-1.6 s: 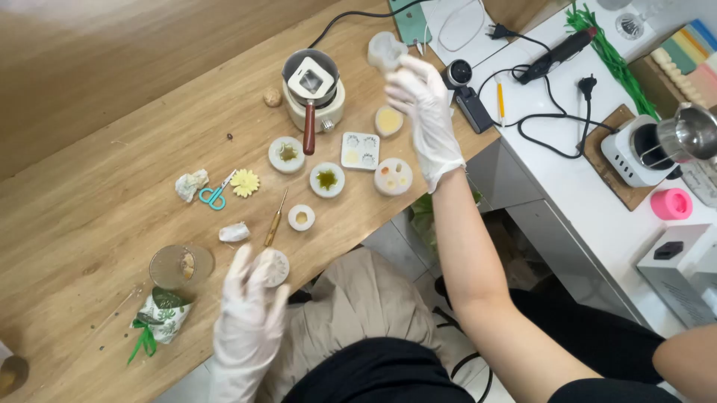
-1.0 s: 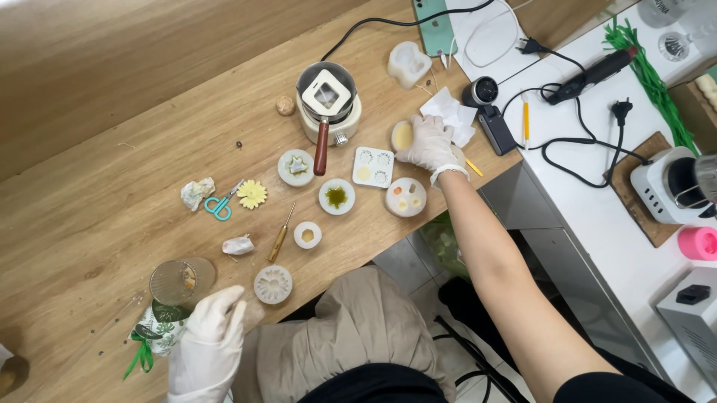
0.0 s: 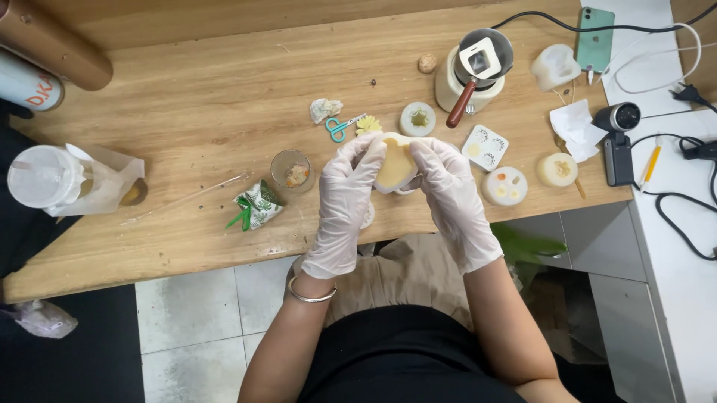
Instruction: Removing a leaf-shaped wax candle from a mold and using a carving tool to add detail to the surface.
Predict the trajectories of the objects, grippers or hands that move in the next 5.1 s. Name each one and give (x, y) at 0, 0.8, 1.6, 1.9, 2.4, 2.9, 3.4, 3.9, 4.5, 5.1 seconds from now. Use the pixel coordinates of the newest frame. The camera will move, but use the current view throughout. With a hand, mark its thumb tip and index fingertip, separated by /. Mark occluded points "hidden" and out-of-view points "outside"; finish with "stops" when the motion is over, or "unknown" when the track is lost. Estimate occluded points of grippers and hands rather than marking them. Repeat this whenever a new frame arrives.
yellow leaf-shaped wax candle: (393, 163) (399, 181) (395, 181) (388, 182) (387, 176) (392, 170) (383, 160) (382, 164) (374, 199) (376, 202)
translucent leaf silicone mold: (393, 166) (398, 183) (394, 184) (389, 185) (388, 182) (391, 176) (390, 183) (383, 178) (471, 134) (554, 152)
left hand: (380, 148)/(384, 139) (391, 153)/(394, 168) (373, 148)/(387, 171) (367, 149)/(380, 172) (366, 148)/(369, 172) (364, 149)/(366, 163) (360, 156)/(371, 172) (348, 143)/(379, 148) (350, 141)/(404, 140) (341, 142)/(403, 132)
right hand: (418, 147)/(399, 146) (416, 156)/(402, 158) (413, 156)/(402, 160) (413, 159)/(397, 161) (413, 155)/(398, 138) (418, 144)/(407, 134) (413, 142)/(405, 134) (404, 150)/(397, 144) (496, 145)/(508, 132) (567, 157)/(570, 151)

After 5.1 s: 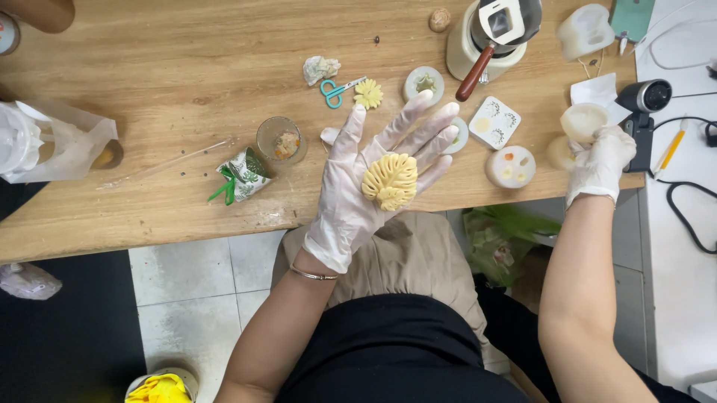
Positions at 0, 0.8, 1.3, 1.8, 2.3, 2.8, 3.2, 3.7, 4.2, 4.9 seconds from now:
yellow leaf-shaped wax candle: (390, 180) (366, 191) (328, 189) (311, 166) (326, 154) (292, 143) (297, 149) (298, 152) (309, 156) (408, 130)
translucent leaf silicone mold: (584, 122) (557, 94) (557, 91) stops
white tissue sheet: (598, 95) (598, 95) (598, 95) (598, 95) (598, 95) (598, 95) (598, 95) (598, 95) (618, 99) (620, 115)
left hand: (353, 106)/(429, 97) (363, 160)/(387, 151) (317, 165)/(329, 156) (282, 154)/(307, 139) (303, 145)/(326, 122) (255, 140)/(291, 114) (267, 144)/(297, 124) (269, 146)/(315, 131) (287, 142)/(321, 139) (378, 91)/(428, 102)
right hand: (601, 130)/(605, 124) (573, 97)/(582, 85) (557, 101)/(554, 98) outside/(701, 310) outside (474, 200)/(471, 187) (414, 203)/(421, 186) (570, 116)/(582, 99) (627, 76)/(631, 89) (712, 23)/(706, 30)

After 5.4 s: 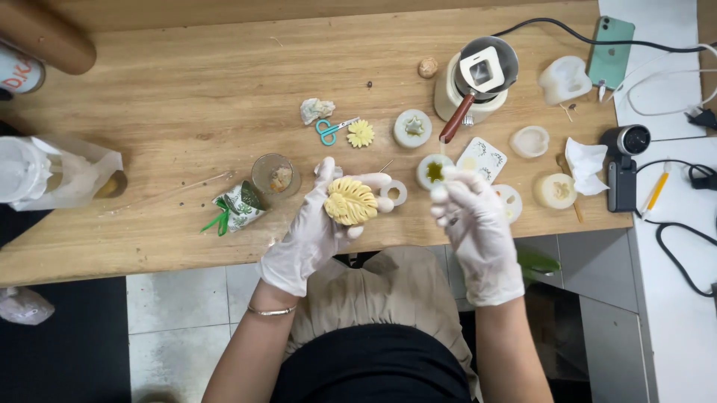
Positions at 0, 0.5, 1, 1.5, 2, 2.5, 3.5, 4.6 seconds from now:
yellow leaf-shaped wax candle: (351, 201) (365, 229) (378, 227) (364, 213) (358, 205) (359, 205) (351, 191) (347, 189)
long wick with metal tab: (444, 157) (393, 195) (388, 181) (400, 175) (428, 200) (470, 224) (403, 207) (404, 211)
left hand: (323, 157)/(383, 179) (326, 154)/(359, 181) (345, 175)/(385, 177) (342, 184)/(370, 196) (329, 182)/(369, 187) (332, 187)/(375, 188) (318, 181)/(359, 170) (362, 204)/(357, 169)
right hand: (456, 185)/(451, 175) (417, 223)/(393, 209) (398, 205)/(387, 205) (409, 196)/(394, 190) (444, 193)/(446, 174) (435, 205)/(468, 156) (409, 221)/(401, 219) (405, 225)/(409, 227)

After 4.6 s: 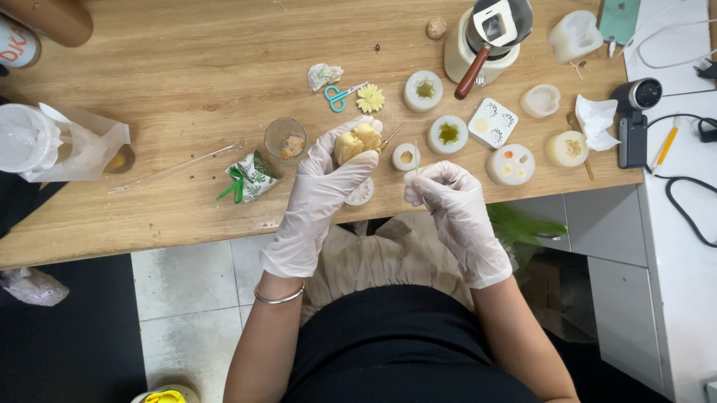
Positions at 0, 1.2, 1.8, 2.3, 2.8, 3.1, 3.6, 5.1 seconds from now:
yellow leaf-shaped wax candle: (357, 143) (341, 145) (321, 152) (327, 182) (360, 188) (352, 187) (360, 197) (406, 227)
long wick with metal tab: (416, 166) (425, 165) (418, 157) (386, 143) (405, 128) (394, 126) stops
short candle wick: (577, 71) (577, 71) (577, 71) (577, 71) (577, 71) (577, 71) (598, 77) (430, 201)
left hand: (374, 157)/(367, 122) (325, 138)/(338, 130) (292, 142)/(312, 125) (308, 170)/(321, 154) (347, 174)/(356, 158) (340, 171)/(351, 160) (349, 180)/(360, 170) (399, 192)/(406, 181)
right hand: (417, 181)/(420, 183) (424, 176)/(422, 179) (418, 156)/(424, 162) (384, 138)/(387, 126) (410, 123)/(421, 118) (587, 95)/(581, 102) (591, 88)/(594, 89) (433, 197)/(430, 187)

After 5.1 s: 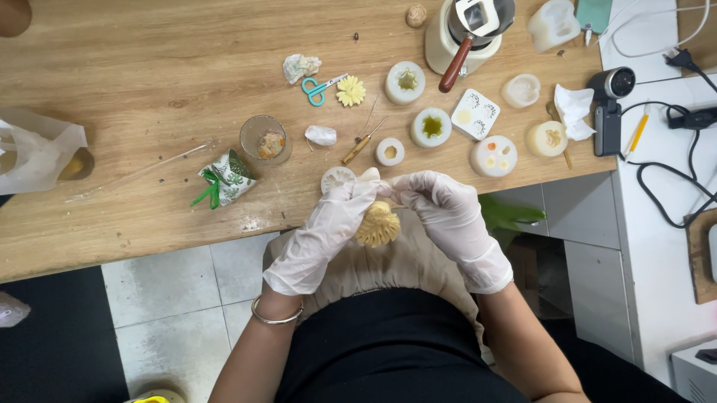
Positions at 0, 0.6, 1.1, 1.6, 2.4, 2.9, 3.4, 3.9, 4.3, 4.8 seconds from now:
yellow leaf-shaped wax candle: (378, 224) (343, 219) (328, 203) (338, 207) (343, 205) (345, 183) (342, 179) (339, 177) (340, 180) (338, 197)
wooden-handled needle tool: (361, 144) (361, 144) (362, 130) (445, 93) (440, 143) (479, 96) (471, 98) (468, 99) (466, 99) (438, 112)
short candle wick: (394, 205) (359, 127) (331, 130) stops
left hand: (369, 190)/(377, 177) (321, 179)/(361, 200) (328, 205)/(338, 187) (356, 223)/(355, 190) (365, 219)/(352, 185) (290, 166)/(341, 163) (294, 167)/(338, 161) (294, 168)/(337, 160) (314, 174)/(338, 162) (362, 211)/(353, 183)
right hand: (402, 194)/(399, 184) (380, 132)/(373, 126) (351, 153)/(354, 150) (446, 78)/(444, 69) (428, 155)/(435, 117) (464, 92)/(475, 65) (468, 90)/(447, 89) (459, 93)/(443, 85) (443, 101)/(442, 85) (389, 134)/(401, 108)

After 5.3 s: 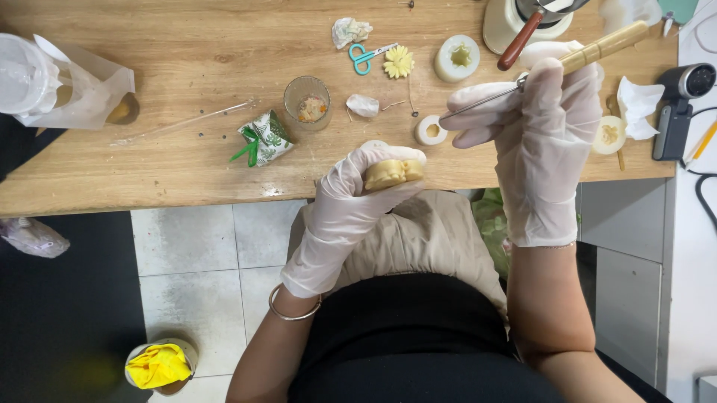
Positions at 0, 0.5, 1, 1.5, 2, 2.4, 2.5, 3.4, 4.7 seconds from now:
yellow leaf-shaped wax candle: (393, 172) (392, 171) (388, 172) (388, 173) (387, 173) (385, 173) (384, 173) (381, 174) (379, 175)
wooden-handled needle tool: (555, 67) (507, 109) (490, 113) (485, 114) (478, 115) (469, 117) (467, 117) (446, 122) (429, 135)
left hand: (422, 188)/(414, 158) (417, 185)/(405, 154) (416, 184)/(404, 158) (413, 184)/(401, 158) (413, 185)/(399, 158) (412, 184)/(399, 158) (411, 183)/(398, 158) (409, 181)/(396, 158) (411, 181)/(399, 152)
right hand: (556, 66)/(525, 54) (470, 124)/(476, 107) (450, 137)/(467, 105) (441, 136)/(453, 108) (435, 142)/(451, 105) (427, 151)/(447, 107) (425, 152)/(444, 111) (409, 151)/(410, 140) (397, 161)/(400, 147)

